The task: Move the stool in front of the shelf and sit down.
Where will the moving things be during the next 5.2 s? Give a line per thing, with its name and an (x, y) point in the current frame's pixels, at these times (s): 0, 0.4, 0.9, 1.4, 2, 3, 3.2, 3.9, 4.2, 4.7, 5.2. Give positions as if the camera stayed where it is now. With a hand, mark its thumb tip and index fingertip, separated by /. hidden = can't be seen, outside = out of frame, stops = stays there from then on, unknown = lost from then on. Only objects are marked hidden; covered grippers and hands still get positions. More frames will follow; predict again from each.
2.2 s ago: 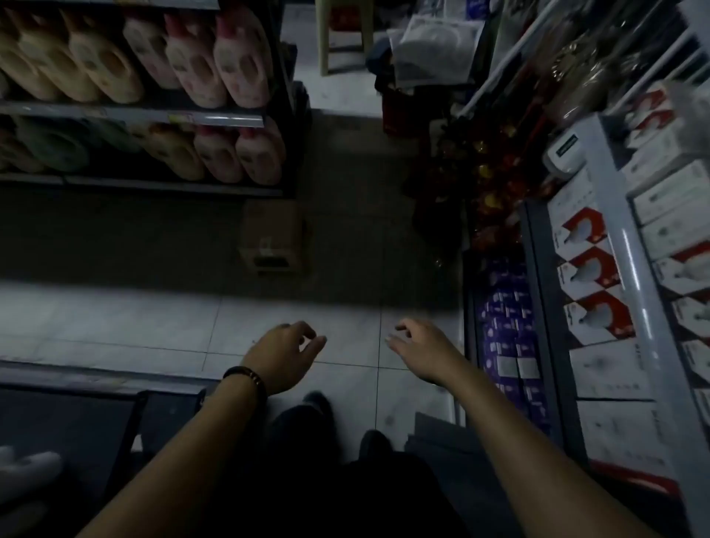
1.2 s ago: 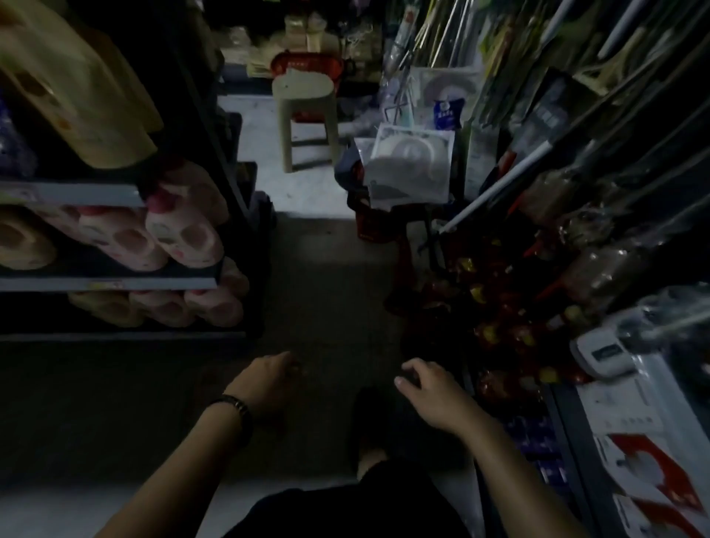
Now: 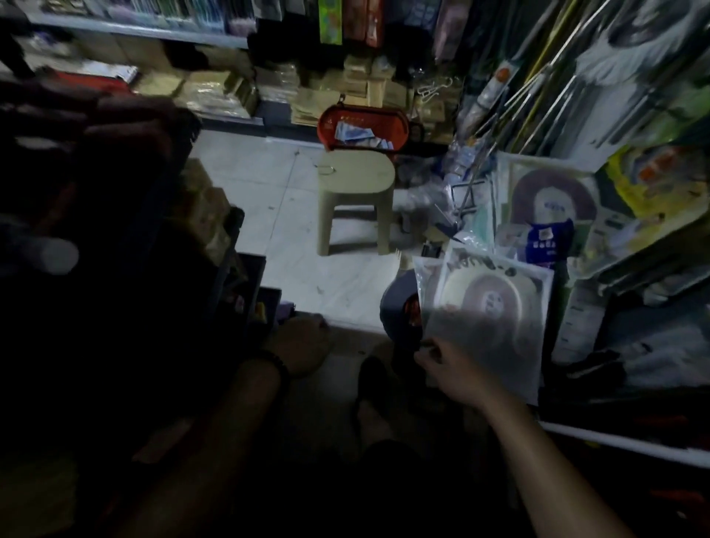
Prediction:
left hand: (326, 337)/(321, 334) (350, 204)/(339, 206) (358, 120)/(352, 126) (344, 76)/(339, 84) (320, 46)/(315, 52) (297, 8)/(298, 16) (304, 3)/(305, 11) outside/(321, 6) outside/(322, 3) (335, 4)/(333, 19) (357, 39)/(354, 44)
right hand: (415, 354)/(416, 350) (409, 225)/(412, 227) (410, 141)/(415, 146) (392, 69)/(399, 77) (363, 66)/(369, 76) (326, 27)/(336, 43) (327, 31)/(336, 45) (337, 17)/(341, 26) (344, 15)/(355, 23) (355, 25)/(361, 33) (374, 55)/(377, 58)

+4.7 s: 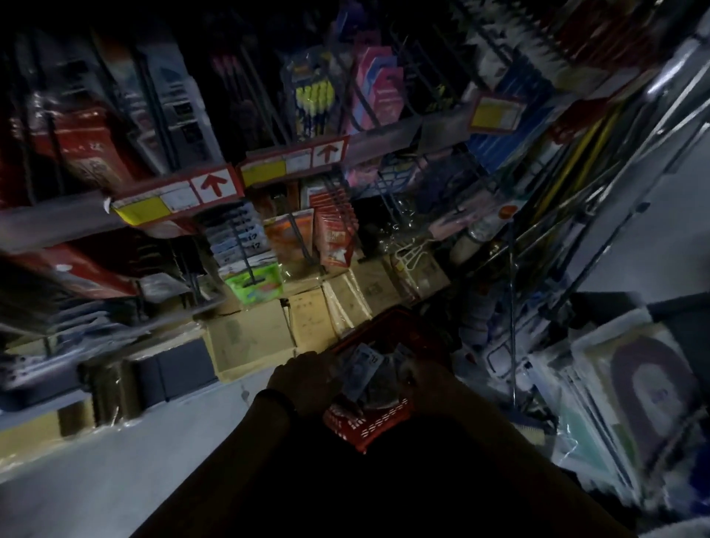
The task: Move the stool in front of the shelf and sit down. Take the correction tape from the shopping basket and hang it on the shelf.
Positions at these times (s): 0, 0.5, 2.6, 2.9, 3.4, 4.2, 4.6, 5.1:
blue correction tape pack: (358, 371) (358, 371) (360, 365) (364, 366) (372, 375) (442, 359) (527, 331) (634, 232)
gray correction tape pack: hidden hidden (380, 373) (392, 369) (399, 364) (494, 355) (602, 353) outside
left hand: (340, 377)/(329, 373) (375, 357)/(359, 348) (362, 377)/(338, 367) (372, 376)/(343, 367) (385, 384)/(373, 384) (453, 366)/(430, 343) (527, 336)/(516, 308) (627, 242)/(630, 211)
right hand: (396, 384)/(404, 380) (410, 357)/(401, 340) (378, 373)/(380, 369) (389, 364)/(388, 364) (401, 363)/(402, 363) (485, 351)/(501, 307) (553, 350)/(636, 296) (655, 268)/outside

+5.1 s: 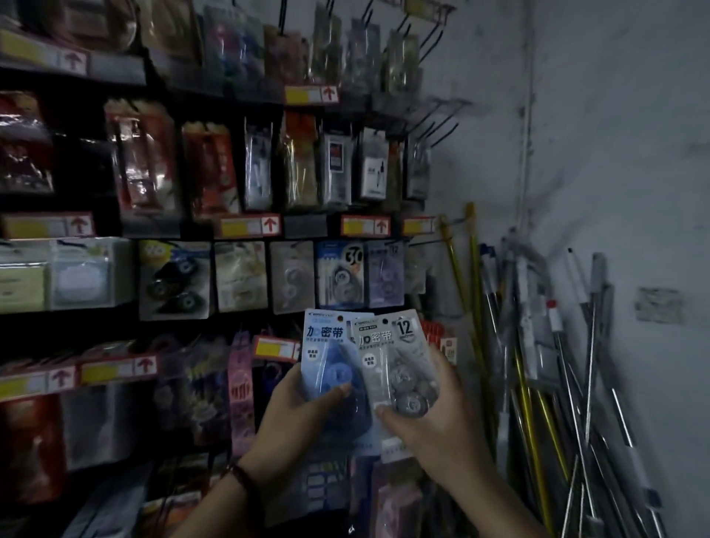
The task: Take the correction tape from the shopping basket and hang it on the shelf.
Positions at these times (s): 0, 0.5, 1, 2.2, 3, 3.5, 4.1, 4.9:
blue correction tape pack: (338, 380) (355, 340) (375, 304) (401, 290) (413, 274) (407, 273) stops
gray correction tape pack: (399, 380) (419, 312) (418, 273) (411, 243) hidden hidden hidden hidden
left hand: (344, 393)/(339, 370) (368, 337)/(339, 304) (390, 305)/(364, 261) (406, 286)/(388, 255) (425, 271)/(402, 247) (410, 281)/(390, 256) (377, 452)/(376, 423) outside
right hand: (376, 412)/(421, 339) (403, 319)/(439, 284) (404, 281)/(437, 254) (428, 272)/(429, 256) (424, 261)/(436, 243) (413, 270)/(418, 261) (383, 398)/(379, 388) outside

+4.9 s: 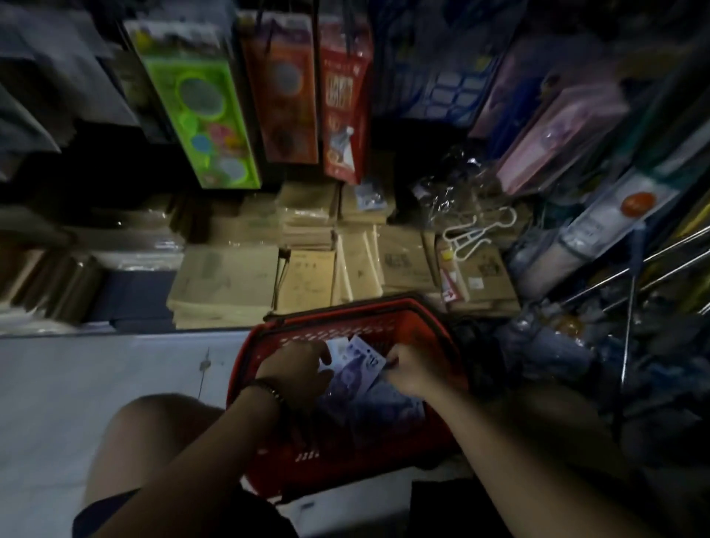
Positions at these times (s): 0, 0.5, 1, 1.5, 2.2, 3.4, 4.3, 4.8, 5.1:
blue correction tape pack: (388, 406) (386, 386) (362, 390) (307, 361) (302, 345) (508, 50) hidden outside hidden
purple correction tape pack: (353, 377) (353, 377) (353, 377) (353, 373) (354, 370) (618, 73) hidden hidden hidden
left hand: (333, 372)/(329, 362) (340, 385)/(337, 367) (351, 405)/(345, 375) (312, 370)/(300, 375) (301, 362)/(290, 339) (507, 109)/(495, 35) unknown
right hand: (380, 374)/(389, 373) (397, 395)/(396, 375) (372, 380)/(371, 381) (361, 388)/(367, 384) (350, 368)/(349, 372) (543, 138)/(681, 25) unknown

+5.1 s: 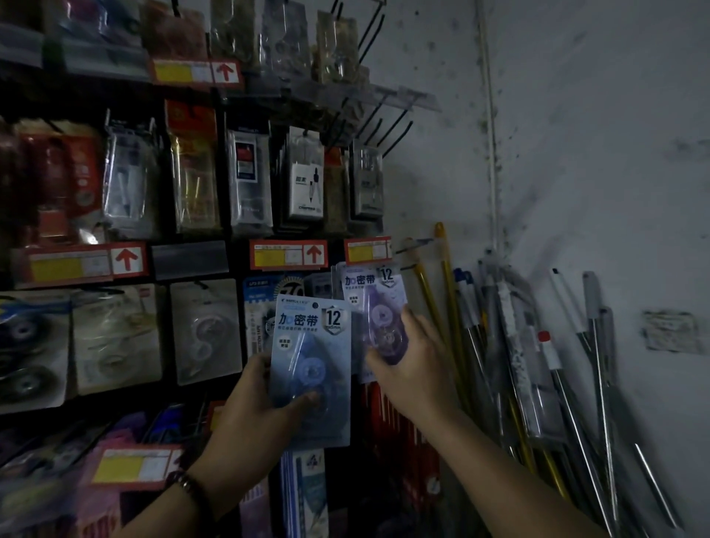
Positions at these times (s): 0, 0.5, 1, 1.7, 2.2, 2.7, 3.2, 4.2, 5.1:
blue correction tape pack: (312, 371) (321, 364) (370, 346) (370, 318) (361, 319) stops
purple correction tape pack: (377, 319) (369, 317) (356, 275) hidden hidden hidden hidden hidden hidden
left hand: (317, 396)/(299, 363) (326, 384)/(307, 351) (381, 362)/(338, 300) (375, 335)/(337, 282) (367, 338)/(334, 291) (341, 399)/(338, 392) outside unknown
right hand: (365, 347)/(402, 302) (363, 350)/(377, 319) (384, 349)/(392, 311) (389, 310)/(400, 282) (382, 316)/(377, 314) (374, 369)/(373, 357) outside outside unknown

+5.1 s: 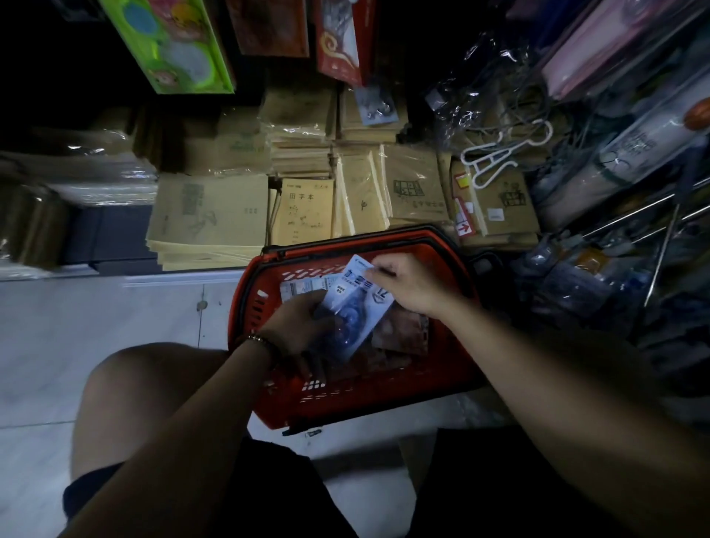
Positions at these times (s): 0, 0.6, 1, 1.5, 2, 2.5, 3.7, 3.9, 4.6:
periwinkle blue correction tape pack: (352, 307) (290, 266) (295, 267) (303, 267) (373, 171) hidden hidden hidden hidden
teal correction tape pack: (356, 310) (353, 313) (350, 310) (375, 277) (469, 182) hidden hidden hidden hidden
left hand: (343, 319)/(342, 307) (292, 269)/(281, 266) unknown
right hand: (367, 272)/(366, 281) (343, 320)/(351, 324) (341, 312)/(358, 319) (373, 286)/(385, 272) (453, 215)/(488, 150) unknown

